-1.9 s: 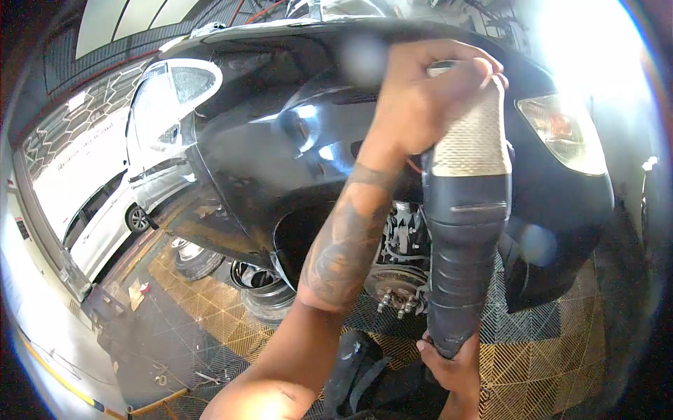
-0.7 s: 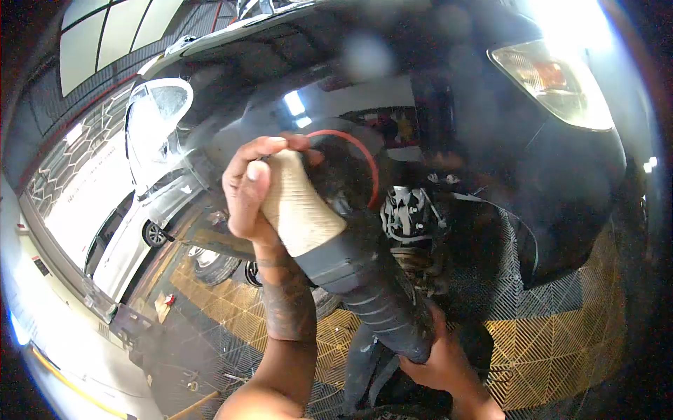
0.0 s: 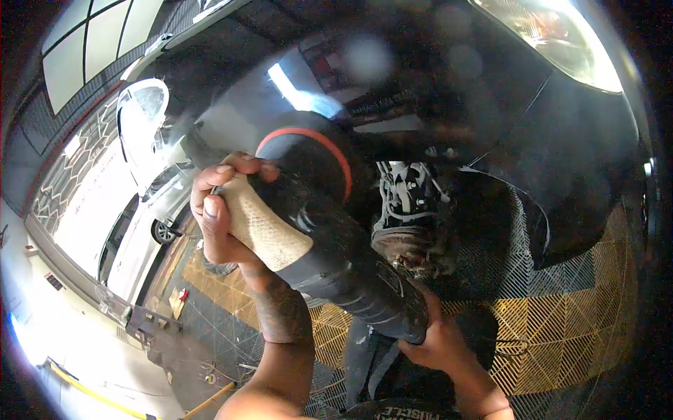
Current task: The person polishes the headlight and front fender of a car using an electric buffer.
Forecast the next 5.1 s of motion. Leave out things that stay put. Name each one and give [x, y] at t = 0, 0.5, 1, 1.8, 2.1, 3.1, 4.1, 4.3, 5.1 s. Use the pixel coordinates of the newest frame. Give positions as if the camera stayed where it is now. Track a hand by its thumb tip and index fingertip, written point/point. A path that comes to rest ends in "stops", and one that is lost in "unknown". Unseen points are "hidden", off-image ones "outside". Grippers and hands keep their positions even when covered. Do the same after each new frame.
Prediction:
black electric buffer with beige grip: [321, 257] [339, 264] [421, 283] [334, 256] [391, 267] [340, 249] [348, 250] [313, 245] [453, 247]
left hand: [206, 208]/[223, 173] [229, 230]/[249, 183] [440, 260]/[461, 173] [215, 219]/[232, 171] [330, 240]/[347, 174] [216, 198]/[229, 151] [229, 200]/[247, 148] [200, 208]/[214, 171] [338, 208]/[320, 148]
right hand: [404, 337]/[420, 281] [399, 337]/[418, 282] [408, 334]/[440, 289] [399, 325]/[418, 272] [403, 334]/[430, 286] [399, 327]/[423, 277] [403, 330]/[428, 279] [397, 328]/[419, 276] [432, 328]/[445, 304]

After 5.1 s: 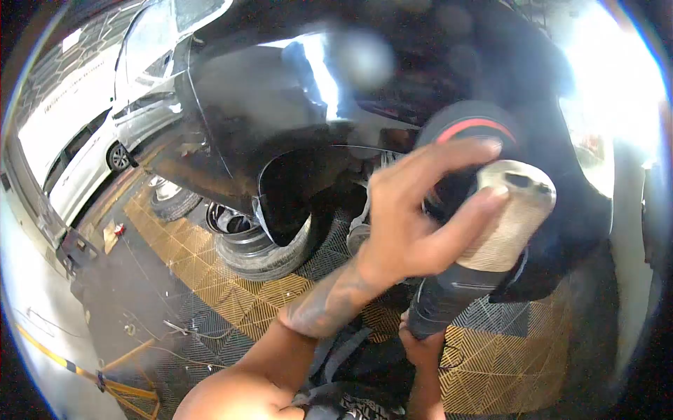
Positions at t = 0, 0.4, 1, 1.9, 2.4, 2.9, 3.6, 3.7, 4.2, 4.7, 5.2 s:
black electric buffer with beige grip: [473, 257] [493, 245] [320, 213] [314, 218] [289, 217] [293, 220] [303, 194] [292, 189] [308, 183] [338, 191] [363, 187]
left hand: [487, 199]/[478, 149] [472, 314]/[473, 240] [311, 245]/[352, 204] [311, 263]/[350, 211] [279, 247]/[329, 203] [287, 254]/[328, 207] [275, 225]/[350, 191] [263, 220]/[350, 189] [273, 223]/[364, 194] [316, 234]/[399, 201] [344, 231]/[415, 207]
right hand: [403, 328]/[420, 309] [410, 327]/[420, 313] [368, 324]/[391, 275] [353, 326]/[374, 278] [345, 342]/[364, 288] [347, 328]/[361, 281] [338, 353]/[365, 276] [336, 357]/[362, 276] [340, 355]/[381, 279] [352, 359]/[398, 286] [351, 353]/[382, 299]

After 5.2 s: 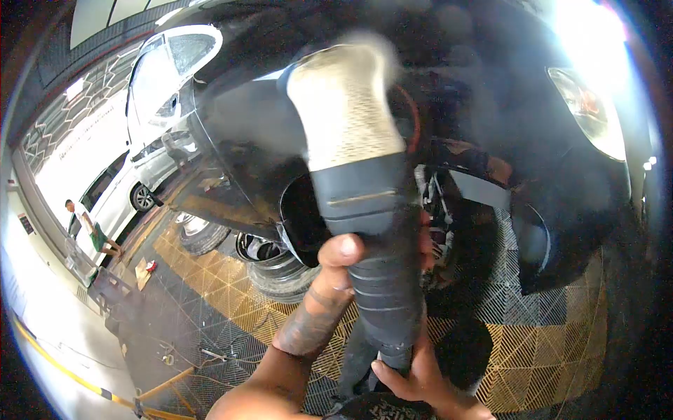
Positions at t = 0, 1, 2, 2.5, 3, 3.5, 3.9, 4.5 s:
black electric buffer with beige grip: [368, 199] [431, 193] [282, 182] [384, 172] [503, 179] [396, 157] [297, 144] [503, 142]
left hand: [345, 243]/[420, 210] [432, 246]/[481, 213] [245, 210]/[330, 171] [371, 220]/[445, 183] [534, 230]/[543, 211] [387, 200]/[451, 167] [248, 170]/[344, 131] [508, 148]/[535, 165]
right hand: [378, 361]/[405, 305] [397, 370]/[430, 318] [350, 327]/[378, 249] [404, 350]/[442, 273] [439, 355]/[470, 306] [402, 337]/[444, 262] [357, 313]/[392, 228] [446, 341]/[461, 299]

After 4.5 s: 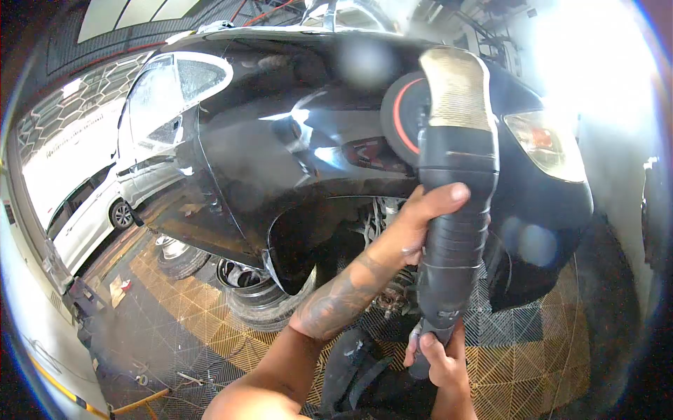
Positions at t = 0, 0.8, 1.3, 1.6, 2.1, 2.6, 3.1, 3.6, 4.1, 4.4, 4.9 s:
black electric buffer with beige grip: [456, 178] [306, 217] [380, 233] [462, 227] [327, 211] [332, 211] [454, 228] [477, 209] [475, 215] [486, 205] [488, 212]
left hand: [455, 183]/[482, 194] [274, 239]/[345, 215] [372, 269]/[426, 240] [474, 263]/[486, 243] [311, 232]/[372, 206] [311, 242]/[372, 207] [502, 258]/[492, 218] [535, 237]/[519, 198] [526, 248]/[515, 205] [542, 231]/[522, 207] [536, 235]/[527, 212]
right hand: [421, 337]/[430, 304] [355, 348]/[380, 284] [393, 364]/[425, 306] [411, 371]/[424, 346] [366, 339]/[387, 290] [395, 354]/[383, 319] [507, 344]/[481, 312] [530, 326]/[502, 302] [525, 331]/[495, 304] [520, 341]/[491, 316] [506, 358]/[487, 336]

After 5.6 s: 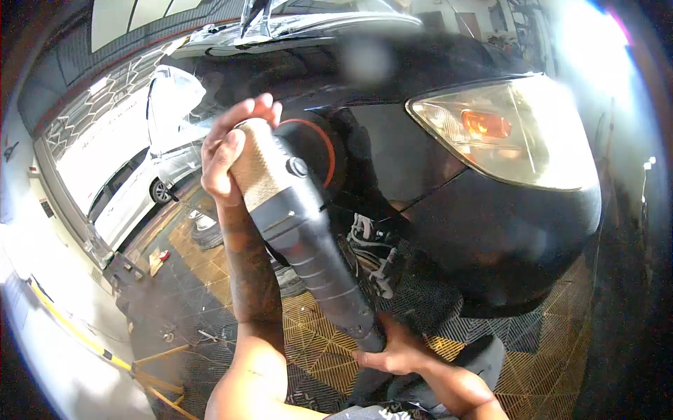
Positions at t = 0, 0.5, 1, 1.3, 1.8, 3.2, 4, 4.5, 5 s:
black electric buffer with beige grip: [294, 218] [345, 225] [371, 228] [356, 230] [391, 247] [319, 250] [301, 213] [370, 210] [333, 220]
left hand: [230, 134]/[246, 102] [268, 115]/[302, 92] [309, 101]/[344, 79] [285, 116]/[318, 96] [342, 126]/[373, 104] [248, 159]/[271, 143] [217, 125]/[243, 104] [307, 77]/[348, 56] [241, 119]/[277, 95]
right hand: [355, 358]/[362, 319] [386, 365]/[391, 321] [400, 376]/[394, 340] [398, 376]/[391, 330] [412, 389]/[400, 354] [376, 377]/[376, 339] [367, 353]/[367, 316] [386, 366]/[389, 324] [377, 365]/[380, 323]

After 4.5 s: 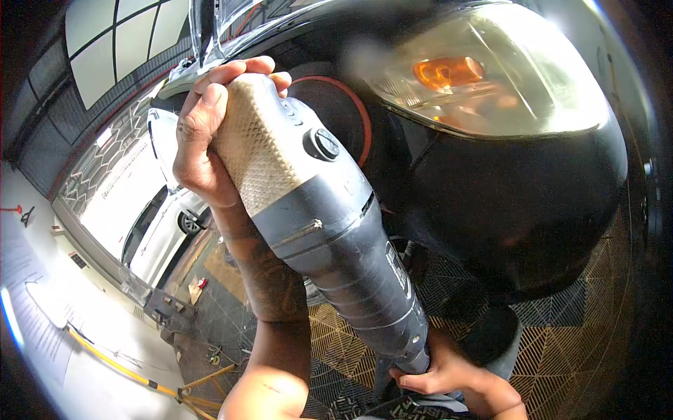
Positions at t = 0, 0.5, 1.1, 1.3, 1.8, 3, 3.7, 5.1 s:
black electric buffer with beige grip: [321, 215] [294, 233] [334, 246] [339, 262] [372, 282] [314, 244] [288, 238] [282, 235]
left hand: [198, 101]/[233, 60] [180, 155]/[206, 122] [207, 136]/[245, 101] [219, 159]/[251, 125] [304, 174]/[338, 129] [193, 151]/[222, 113] [181, 155]/[206, 124] [179, 156]/[200, 122]
right hand: [394, 378]/[398, 331] [383, 377]/[388, 330] [407, 390]/[407, 348] [407, 394]/[407, 356] [410, 411]/[406, 380] [387, 397]/[417, 305] [375, 390]/[401, 292] [370, 379]/[395, 286]

